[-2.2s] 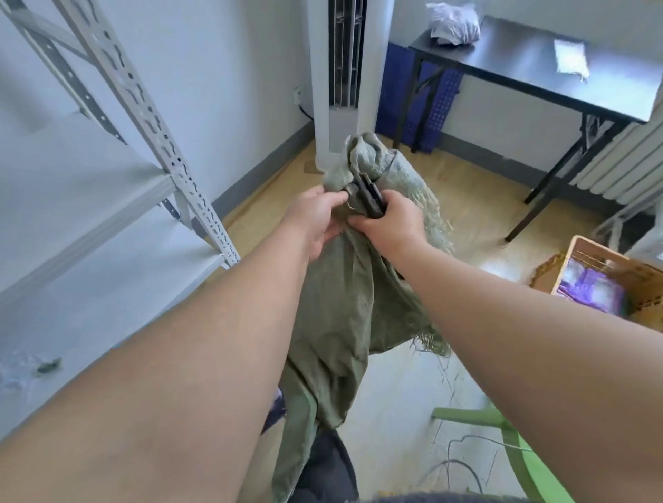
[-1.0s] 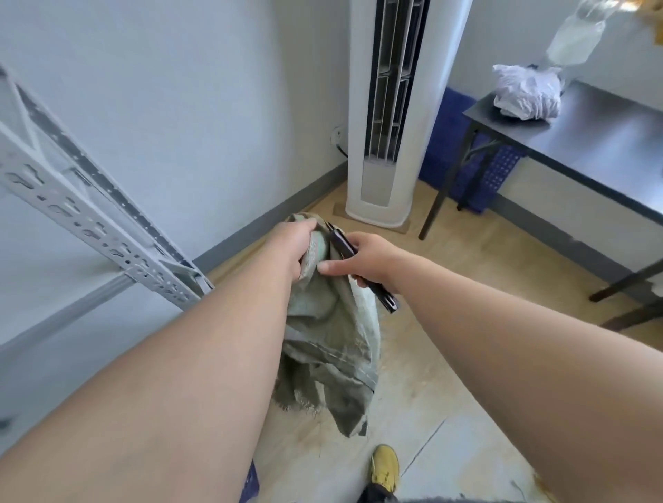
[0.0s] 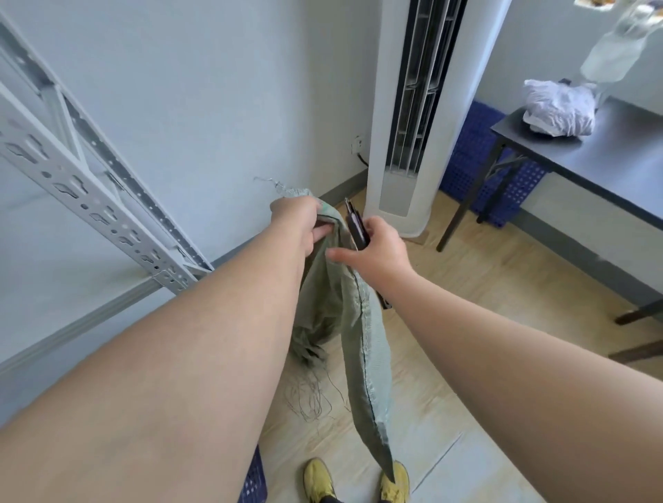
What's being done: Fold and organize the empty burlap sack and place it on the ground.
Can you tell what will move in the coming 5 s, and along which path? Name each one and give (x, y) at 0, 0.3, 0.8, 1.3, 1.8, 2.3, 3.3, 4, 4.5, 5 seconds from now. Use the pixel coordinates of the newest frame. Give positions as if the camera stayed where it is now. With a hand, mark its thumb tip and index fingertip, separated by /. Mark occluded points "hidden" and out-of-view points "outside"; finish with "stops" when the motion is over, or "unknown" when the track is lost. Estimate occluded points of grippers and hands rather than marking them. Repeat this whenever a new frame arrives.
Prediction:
green woven sack: (342, 306) (327, 286) (314, 291) (325, 316) (304, 328) (336, 303) (322, 300) (305, 292) (338, 250) (347, 271)
black utility knife: (364, 247) (388, 235) (389, 237) (360, 215) (333, 300) (391, 262) (333, 223) (333, 197) (353, 134) (337, 190)
left hand: (317, 214)/(307, 204) (303, 174)/(298, 174) (267, 201)/(259, 193) (322, 293)/(309, 287) (297, 236)/(291, 229) (356, 275)/(343, 275) (291, 252)/(306, 230) (289, 202)/(297, 210) (300, 245)/(300, 250) (324, 221)/(331, 219)
right hand: (326, 249)/(350, 232) (367, 228)/(374, 226) (373, 220)/(374, 225) (338, 194)/(341, 191) (291, 282)/(315, 277) (376, 230)/(384, 241) (331, 241)/(331, 231) (320, 206)/(318, 199) (344, 143)/(346, 100) (333, 192)/(315, 157)

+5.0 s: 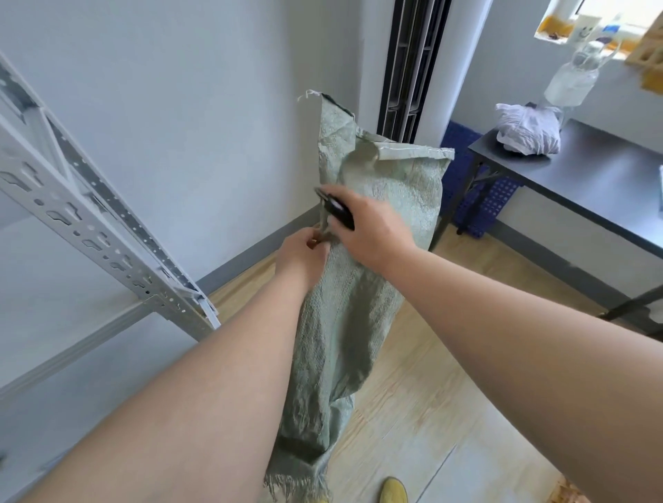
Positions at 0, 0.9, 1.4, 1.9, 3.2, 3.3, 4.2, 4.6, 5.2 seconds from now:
green woven sack: (350, 290) (377, 294) (364, 312) (345, 308) (343, 323) (342, 323) (342, 326) (363, 324) (349, 266)
black utility knife: (340, 212) (385, 233) (405, 284) (407, 371) (438, 278) (438, 288) (382, 263) (426, 271) (417, 346)
left hand: (324, 241)/(330, 239) (348, 282)/(342, 277) (341, 247)/(334, 254) (298, 229)/(304, 230) (264, 250)/(257, 253) (266, 255)/(261, 257) (349, 287)/(331, 241) (318, 237)/(308, 237) (314, 173)/(291, 173)
right hand: (335, 214)/(318, 180) (359, 227)/(352, 195) (390, 287)/(388, 280) (373, 334)/(387, 357) (416, 249)/(418, 251) (415, 255)/(418, 259) (346, 251)/(352, 248) (406, 264)/(414, 270) (380, 318)/(404, 339)

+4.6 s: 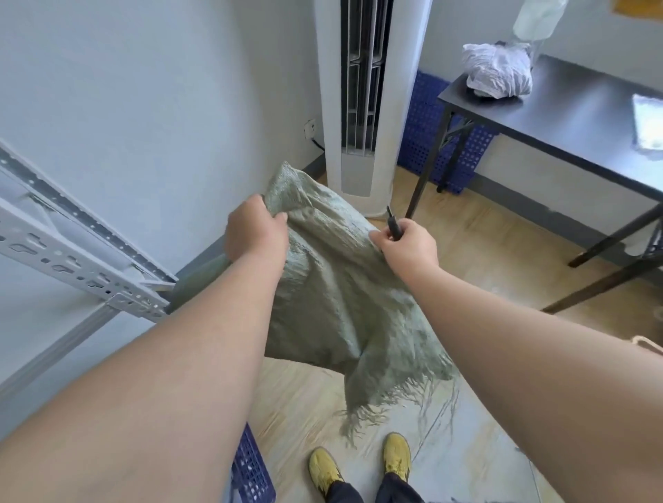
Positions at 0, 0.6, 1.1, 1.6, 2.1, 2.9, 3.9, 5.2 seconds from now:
green woven sack: (337, 296) (315, 237) (300, 228) (267, 262) (300, 304) (324, 315) (290, 303) (282, 306)
black utility knife: (397, 232) (396, 310) (377, 321) (410, 333) (349, 229) (355, 229) (346, 276) (352, 272)
left hand: (278, 210)/(268, 212) (261, 139)/(236, 141) (226, 122)/(187, 126) (209, 150)/(194, 153) (309, 243)/(299, 217) (295, 276)/(279, 279) (304, 271)/(293, 245) (250, 242)/(256, 222)
right hand: (375, 227)/(384, 233) (355, 287)/(383, 305) (346, 309)/(362, 306) (396, 305)/(404, 301) (310, 215)/(320, 204) (330, 233)/(333, 232) (322, 267)/(315, 258) (302, 266)/(308, 246)

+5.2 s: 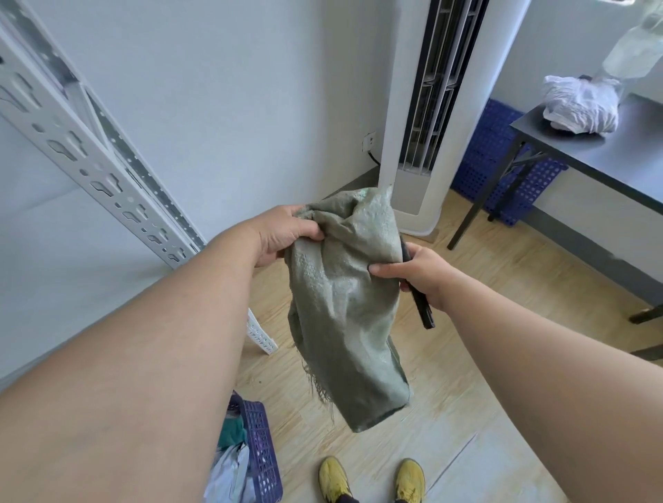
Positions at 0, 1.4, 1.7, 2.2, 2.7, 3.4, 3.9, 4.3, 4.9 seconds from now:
green woven sack: (344, 306) (355, 274) (348, 282) (361, 289) (367, 276) (357, 281) (359, 267) stops
black utility knife: (416, 285) (466, 343) (451, 302) (412, 277) (430, 266) (420, 288) (418, 283) (433, 261) (432, 275)
left hand: (326, 241)/(334, 223) (246, 188)/(254, 176) (283, 190)/(294, 195) (371, 163)/(346, 128) (369, 277)/(341, 246) (358, 281)/(360, 270) (380, 277)/(363, 252) (376, 275)/(365, 250) (359, 282)/(341, 294)
right hand: (369, 271)/(375, 254) (474, 315)/(469, 316) (427, 267)/(441, 264) (381, 244)/(388, 240) (401, 233)/(391, 237) (386, 243)/(391, 261) (384, 236)/(391, 264) (409, 213)/(411, 237) (403, 233)/(400, 244)

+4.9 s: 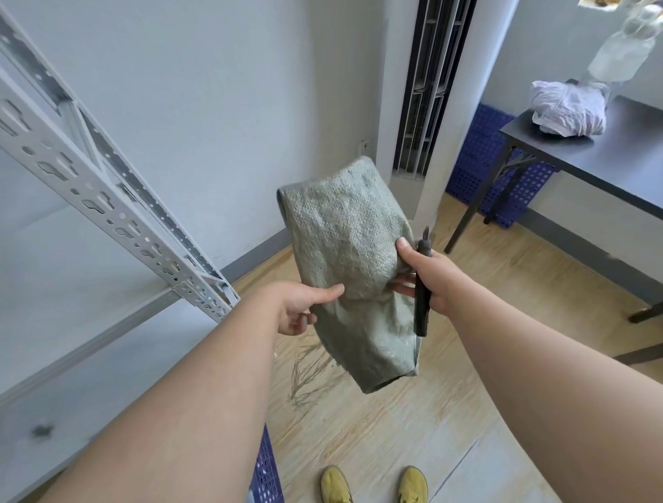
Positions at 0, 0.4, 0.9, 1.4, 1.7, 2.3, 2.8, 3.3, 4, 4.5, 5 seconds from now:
green woven sack: (354, 275) (349, 270) (336, 293) (329, 278) (325, 268) (338, 279) (330, 285) (345, 275) (327, 266) (320, 259) (319, 266)
black utility knife: (423, 283) (427, 297) (366, 259) (398, 235) (398, 228) (395, 259) (392, 285) (400, 285) (403, 285) (395, 276) (377, 284)
left hand: (350, 292)/(334, 304) (336, 262)/(321, 268) (338, 231)/(330, 238) (301, 253)/(283, 248) (291, 254)/(264, 253) (309, 247)/(334, 260) (303, 245)/(330, 261) (346, 260)/(345, 260) (313, 244)/(329, 257) (307, 241)/(314, 248) (260, 239)/(329, 249)
right hand: (393, 242)/(391, 253) (388, 262)/(400, 273) (344, 277)/(352, 246) (361, 251)/(357, 256) (363, 239)/(349, 246) (340, 252)/(328, 270) (326, 261)/(350, 270) (351, 250)/(357, 265) (352, 260)/(358, 256) (340, 243)/(353, 258) (327, 247)/(314, 258)

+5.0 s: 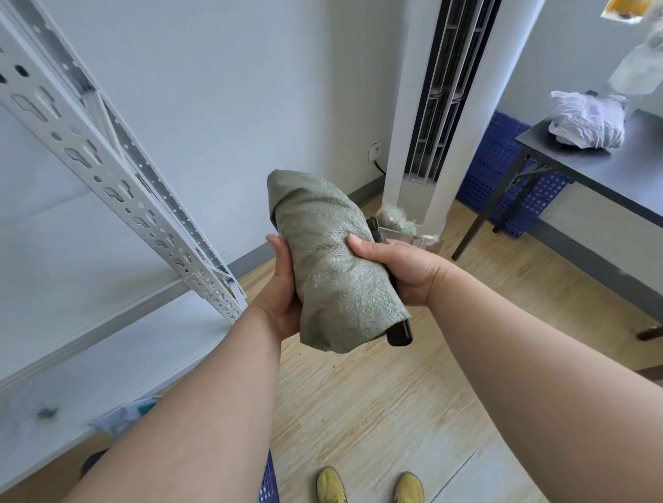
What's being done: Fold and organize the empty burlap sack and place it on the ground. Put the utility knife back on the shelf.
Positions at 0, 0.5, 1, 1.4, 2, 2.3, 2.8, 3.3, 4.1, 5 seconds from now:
green woven sack: (331, 264) (332, 266) (352, 229) (308, 193) (290, 203) (293, 236) (286, 302) (294, 327) (298, 332) (298, 332)
black utility knife: (390, 285) (406, 278) (395, 266) (361, 243) (341, 213) (327, 246) (325, 307) (319, 323) (318, 324) (285, 255)
left hand: (276, 234)/(342, 248) (296, 239)/(332, 253) (316, 234)/(325, 251) (303, 225)/(293, 219) (301, 201)/(296, 217) (298, 237)/(290, 251) (292, 304)/(274, 311) (305, 336)/(295, 327) (305, 325)/(301, 325) (290, 269)/(300, 265)
right hand: (342, 245)/(327, 256) (342, 250)/(369, 237) (361, 220)/(368, 223) (323, 196)/(335, 217) (314, 201)/(321, 203) (312, 235)/(316, 232) (306, 302)/(314, 304) (308, 323)/(301, 321) (306, 320)/(303, 318) (277, 259)/(276, 255)

